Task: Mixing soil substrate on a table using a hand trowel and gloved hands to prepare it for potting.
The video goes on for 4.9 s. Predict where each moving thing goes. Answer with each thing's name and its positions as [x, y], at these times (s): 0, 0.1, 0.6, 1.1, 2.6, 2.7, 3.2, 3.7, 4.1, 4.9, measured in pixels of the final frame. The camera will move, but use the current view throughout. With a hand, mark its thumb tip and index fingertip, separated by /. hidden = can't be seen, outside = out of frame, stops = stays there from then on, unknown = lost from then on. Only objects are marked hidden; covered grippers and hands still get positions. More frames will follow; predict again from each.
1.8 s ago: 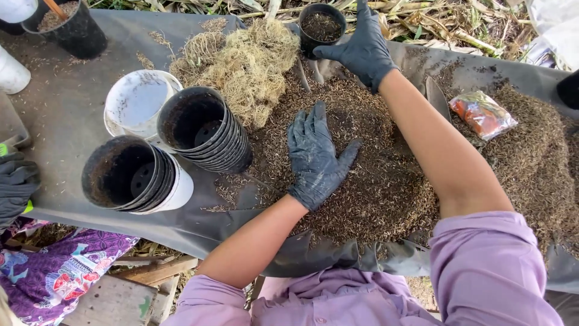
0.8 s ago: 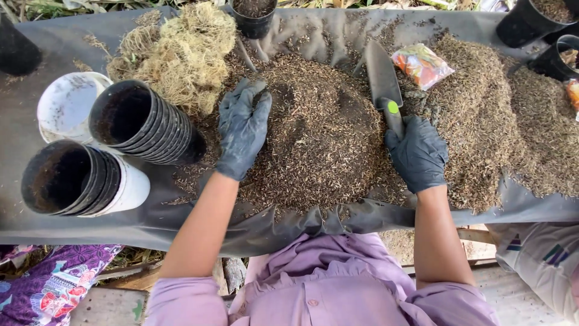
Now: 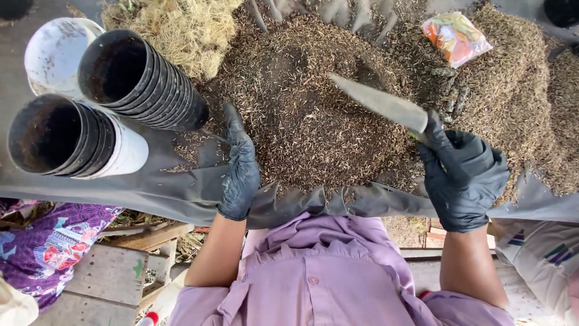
metal hand trowel with green and black handle: [407, 116] [397, 133] [347, 175] [386, 83] [382, 56] [382, 53] [390, 51] [400, 52] [418, 47] [378, 53]
left hand: [228, 137]/[230, 110] [222, 137]/[231, 109] [235, 134]/[230, 106] [232, 115]/[209, 91] [264, 16]/[283, 17] [275, 15]/outside [267, 29]/[270, 16] [294, 6]/outside outside [278, 69]/[261, 49]
right hand: [420, 139]/[433, 117] [410, 147]/[425, 132] [381, 186]/[393, 173] [400, 117]/[414, 94] [393, 94]/[407, 64] [394, 97]/[408, 64] [399, 97]/[413, 64] [400, 99]/[416, 67] [410, 93]/[431, 63] [384, 94]/[394, 79]

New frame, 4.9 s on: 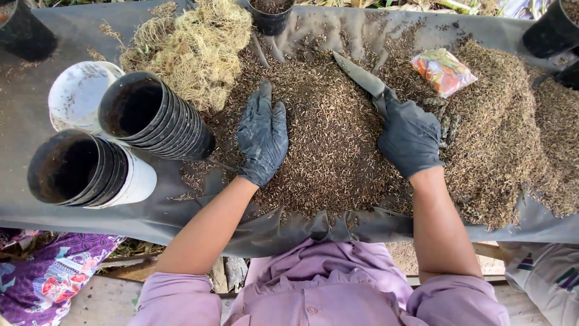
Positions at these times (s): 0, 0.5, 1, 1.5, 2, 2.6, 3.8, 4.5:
metal hand trowel with green and black handle: [372, 86] [392, 56] [374, 62] [358, 60] [380, 142] [342, 191] [313, 181] [430, 165]
heap of dark soil and husk mix: [318, 138] [322, 136] [320, 133] [320, 133] [312, 138] [317, 122] [312, 121] [321, 132]
left hand: [281, 101]/[264, 83] [274, 100]/[266, 69] [265, 103]/[256, 74] [258, 108]/[259, 70] [212, 101]/[238, 72] [216, 101]/[225, 83] [225, 98]/[231, 83] [268, 107]/[258, 84]
right hand: [380, 121]/[389, 107] [403, 91]/[406, 73] [382, 79]/[387, 71] [378, 86]/[380, 76] [385, 163]/[400, 121] [360, 179]/[350, 164] [327, 178]/[327, 158] [430, 196]/[438, 189]

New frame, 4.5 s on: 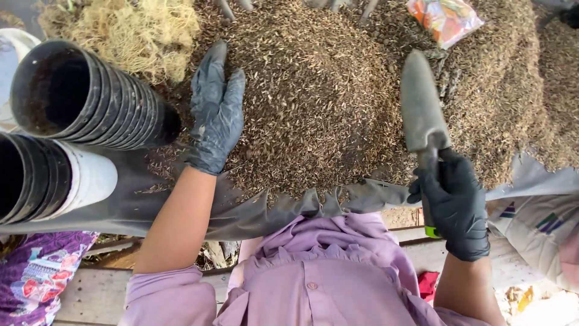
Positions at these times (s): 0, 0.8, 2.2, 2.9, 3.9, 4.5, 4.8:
metal hand trowel with green and black handle: [425, 131] [420, 127] [378, 33] [354, 25] [365, 29] [375, 6] [378, 22]
left hand: [237, 75]/[222, 46] [245, 78]/[214, 46] [217, 76]/[214, 30] [230, 67]/[226, 30] outside/[283, 9] outside outside
right hand: [425, 165]/[433, 157] [413, 153]/[415, 161] [380, 73]/[392, 51] [370, 51]/[365, 50] [383, 48]/[380, 53] [386, 29]/[389, 25] [397, 45]/[396, 41]

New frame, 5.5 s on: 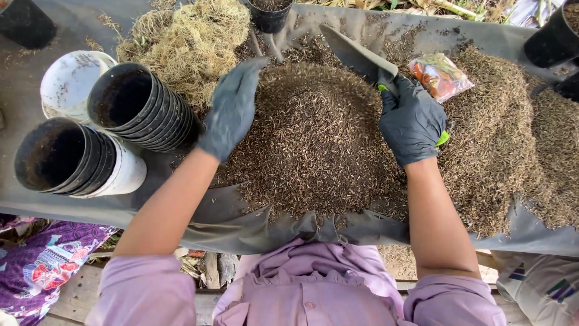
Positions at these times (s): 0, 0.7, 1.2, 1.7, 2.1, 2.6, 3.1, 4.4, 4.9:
metal hand trowel with green and black handle: [376, 68] [364, 72] [390, 70] [363, 59] [367, 47] [355, 57] [360, 71] [389, 203] [362, 152]
heap of dark soil and husk mix: [309, 138] [309, 138] [315, 133] [313, 134] [316, 130] [316, 137] [307, 135] [323, 133] [325, 131]
left hand: [254, 77]/[268, 62] [271, 80]/[278, 63] [279, 53]/[280, 67] [282, 39]/[308, 33] [256, 58]/[271, 70] [259, 62]/[276, 55] [241, 55]/[267, 58] [267, 74]/[277, 66] unknown
right hand: [385, 84]/[390, 74] [371, 91]/[383, 80] [399, 86]/[405, 79] [372, 81]/[376, 74] [383, 57]/[382, 66] [369, 73]/[368, 68] [361, 100]/[384, 74] [408, 193]/[380, 184] [372, 146]/[360, 128]

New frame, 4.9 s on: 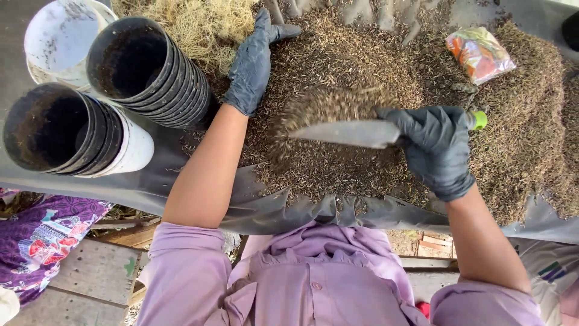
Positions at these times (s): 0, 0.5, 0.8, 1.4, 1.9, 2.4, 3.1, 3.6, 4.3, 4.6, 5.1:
metal hand trowel with green and black handle: [380, 133] [383, 99] [344, 187] [349, 117] [421, 37] [416, 43] [424, 48] [437, 42] [423, 32] [419, 51] [417, 50]
heap of dark soil and husk mix: [342, 109] [332, 116] [341, 101] [333, 106] [336, 110] [336, 109] [338, 105] [339, 105] [338, 106] [334, 108] [332, 107]
right hand: [390, 127]/[381, 107] [389, 118]/[406, 78] [356, 192]/[357, 164] [356, 132]/[377, 94] [429, 48]/[436, 26] [422, 53]/[433, 31] [420, 78]/[444, 59] [446, 59]/[446, 48] [433, 63]/[431, 48] [424, 63]/[429, 67] [423, 64]/[428, 68]

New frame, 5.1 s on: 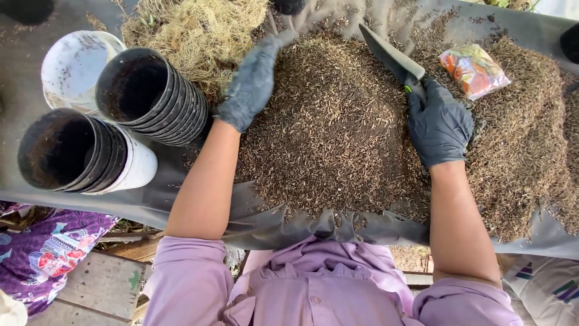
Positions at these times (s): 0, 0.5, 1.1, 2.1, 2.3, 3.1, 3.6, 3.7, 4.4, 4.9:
metal hand trowel with green and black handle: [407, 70] [403, 70] [402, 70] [404, 69] [403, 70] [403, 71] [407, 33] [399, 25] [384, 26] [397, 46]
left hand: [266, 38]/[294, 36] [284, 41]/[293, 27] [275, 80]/[279, 55] [372, 83]/[382, 48] [364, 110]/[374, 69] [310, 41]/[317, 23] [289, 33]/[288, 22] [289, 43]/[284, 22] [269, 30]/[287, 22] [271, 37]/[279, 20]
right hand: [413, 83]/[419, 87] [409, 83]/[415, 78] [405, 89]/[414, 80] [407, 90]/[413, 80] [408, 90]/[413, 81] [409, 91]/[411, 98] [425, 49]/[423, 56] [420, 42]/[416, 39] [411, 44]/[401, 46] [415, 71]/[410, 69]

